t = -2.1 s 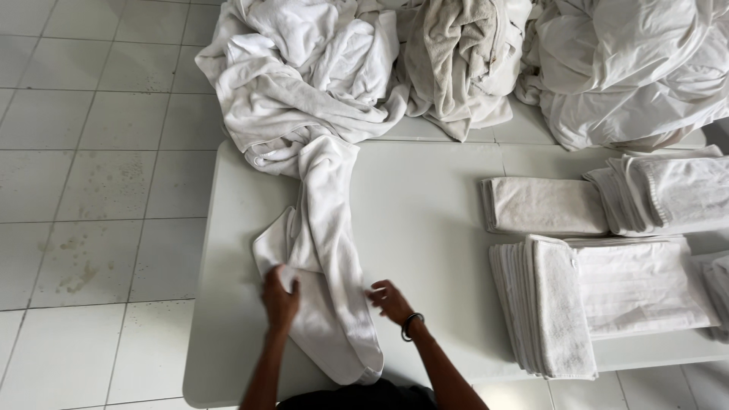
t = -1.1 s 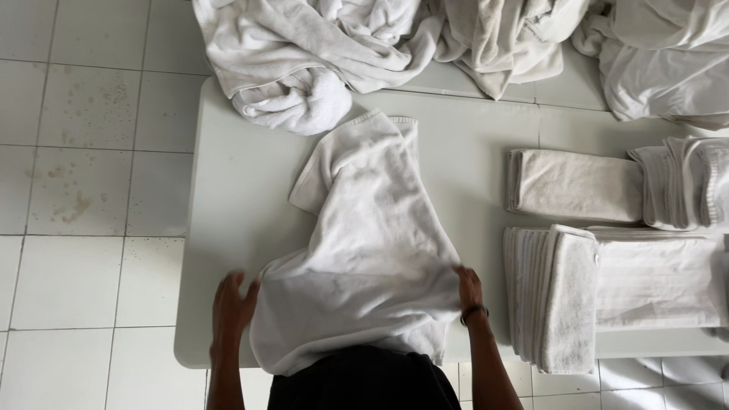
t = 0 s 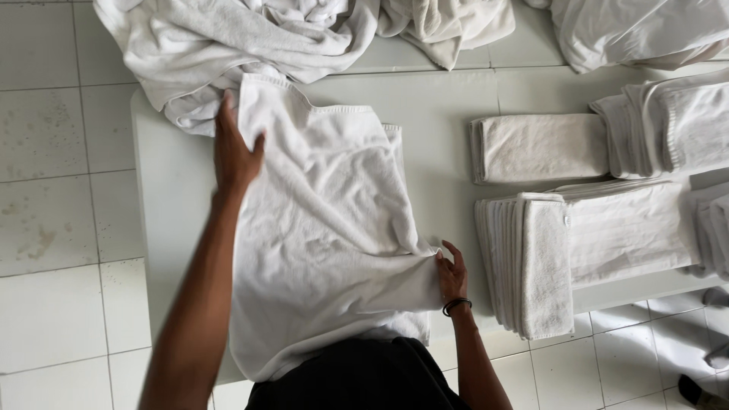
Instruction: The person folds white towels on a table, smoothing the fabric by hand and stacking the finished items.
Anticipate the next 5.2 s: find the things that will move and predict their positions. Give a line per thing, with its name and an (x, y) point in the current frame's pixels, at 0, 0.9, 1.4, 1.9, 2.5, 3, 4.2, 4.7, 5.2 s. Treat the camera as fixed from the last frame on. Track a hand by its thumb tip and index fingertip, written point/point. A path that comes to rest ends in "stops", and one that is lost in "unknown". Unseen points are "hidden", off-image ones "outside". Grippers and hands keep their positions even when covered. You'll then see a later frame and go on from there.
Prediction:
white hand towel: (325, 228) (330, 243) (332, 214) (333, 230) (336, 258) (332, 252) (326, 247) (337, 244) (334, 250)
left hand: (266, 134)/(228, 94) (227, 336)/(212, 320) (252, 273)/(222, 260) (208, 319)/(210, 319) (248, 287)/(236, 278) (310, 263)/(311, 237) (258, 194)/(242, 166) (239, 190)/(228, 192) (231, 262)/(224, 268)
right hand: (438, 261)/(444, 251) (451, 300)/(451, 292) (430, 259)/(447, 248) (464, 284)/(477, 266) (436, 259)/(441, 260) (418, 226)/(426, 230) (405, 195)/(414, 199) (429, 174)/(447, 167) (439, 266)/(438, 258)

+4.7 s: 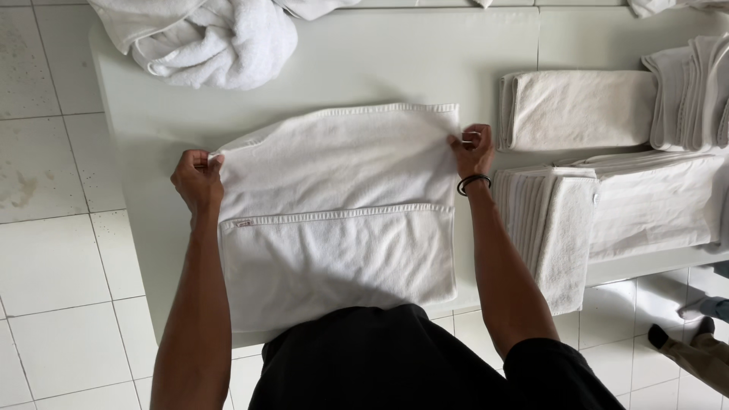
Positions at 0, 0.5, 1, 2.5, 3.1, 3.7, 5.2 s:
white hand towel: (339, 216) (336, 220) (340, 223) (336, 213) (333, 194) (332, 191) (355, 246)
left hand: (227, 153)/(214, 156) (223, 233)/(217, 238) (234, 273)/(228, 282) (216, 245)/(216, 239) (204, 116)/(209, 120) (243, 228)/(219, 242) (311, 351)/(309, 336)
right hand: (446, 138)/(467, 131) (447, 239)/(447, 230) (454, 243)/(454, 240) (484, 214)/(492, 209) (434, 107)/(439, 111) (437, 194)/(455, 204) (309, 344)/(308, 301)

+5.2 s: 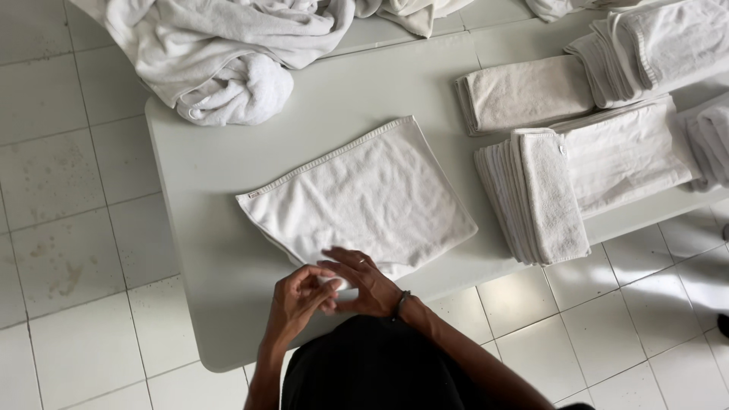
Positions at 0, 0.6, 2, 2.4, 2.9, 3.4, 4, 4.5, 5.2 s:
white hand towel: (359, 205) (374, 230) (378, 228) (378, 226) (378, 246) (377, 254) (382, 250) (382, 243) (377, 247)
left hand: (338, 293)/(334, 287) (262, 287)/(269, 278) (326, 228)/(312, 228) (305, 242)/(302, 240) (312, 270)/(302, 279) (306, 273)/(301, 285) (337, 190)/(332, 194) (378, 268)/(382, 241) (331, 279)/(327, 248)
right hand: (337, 306)/(329, 267) (375, 330)/(378, 336) (416, 304)/(418, 295) (434, 293)/(433, 287) (433, 302)/(430, 301) (435, 309)/(435, 312) (445, 214)/(448, 228) (387, 266)/(387, 242) (428, 273)/(455, 260)

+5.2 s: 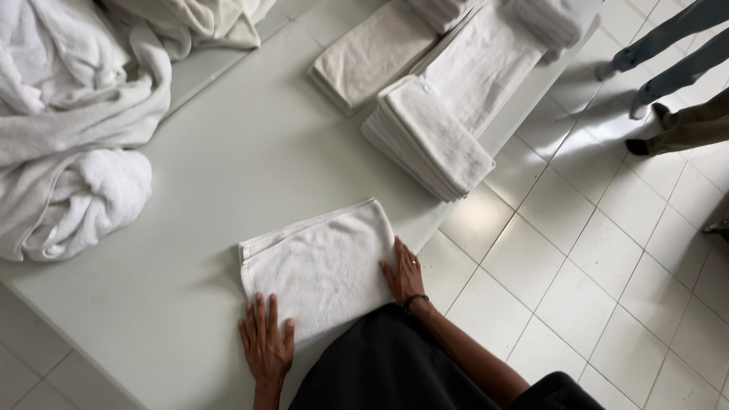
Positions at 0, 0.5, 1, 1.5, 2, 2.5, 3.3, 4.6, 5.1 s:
white hand towel: (321, 269) (320, 275) (432, 273) (530, 255) (569, 103) outside outside outside outside
left hand: (293, 325)/(273, 299) (271, 302)/(268, 320) (407, 272)/(387, 282) (512, 232)/(500, 240) (543, 75)/(526, 85) outside outside unknown
right hand: (380, 264)/(397, 237) (383, 245)/(394, 255) (497, 264)/(491, 274) (599, 260)/(584, 271) (635, 80)/(620, 92) outside outside (487, 257)/(480, 259) (390, 274)/(359, 269)

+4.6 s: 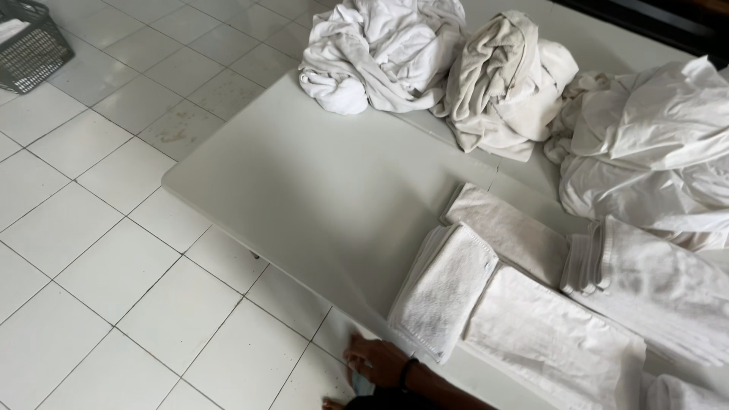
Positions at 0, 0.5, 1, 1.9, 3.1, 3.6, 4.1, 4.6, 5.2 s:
white hand towel: hidden hidden hidden (320, 71) (337, 174) (340, 183) (337, 196) (338, 197) (319, 191)
right hand: (353, 370)/(349, 366) (322, 283)/(324, 257) (297, 239)/(297, 211) (269, 216)/(310, 188) (359, 236)/(345, 244) (359, 224)/(367, 223) (386, 240)/(384, 259) (371, 248)/(373, 267) (387, 238)/(383, 255)

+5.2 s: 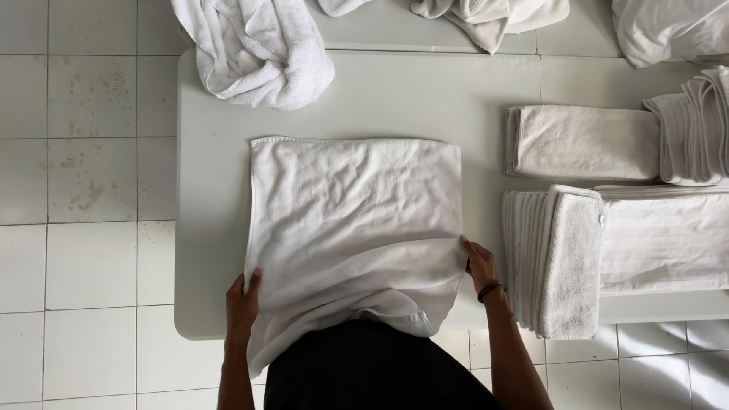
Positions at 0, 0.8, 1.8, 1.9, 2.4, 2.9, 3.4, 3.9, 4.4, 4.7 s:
white hand towel: (355, 239) (356, 202) (353, 226) (352, 223) (354, 126) (357, 226) (354, 234) (351, 259) (344, 243) (347, 244)
left hand: (260, 276)/(248, 301) (241, 197)/(242, 200) (262, 278)/(248, 280) (251, 257)/(229, 237) (172, 133)/(172, 127) (271, 299)/(269, 300) (269, 274)/(259, 277) (250, 216)/(250, 221) (250, 184)/(240, 171) (266, 226)/(261, 209)
right hand: (463, 243)/(470, 265) (489, 185)/(484, 195) (453, 275)/(456, 285) (460, 256)/(457, 259) (548, 132)/(558, 124) (461, 268)/(466, 263) (451, 249)/(461, 246) (450, 188)/(448, 203) (445, 181)/(445, 175) (436, 189)/(426, 187)

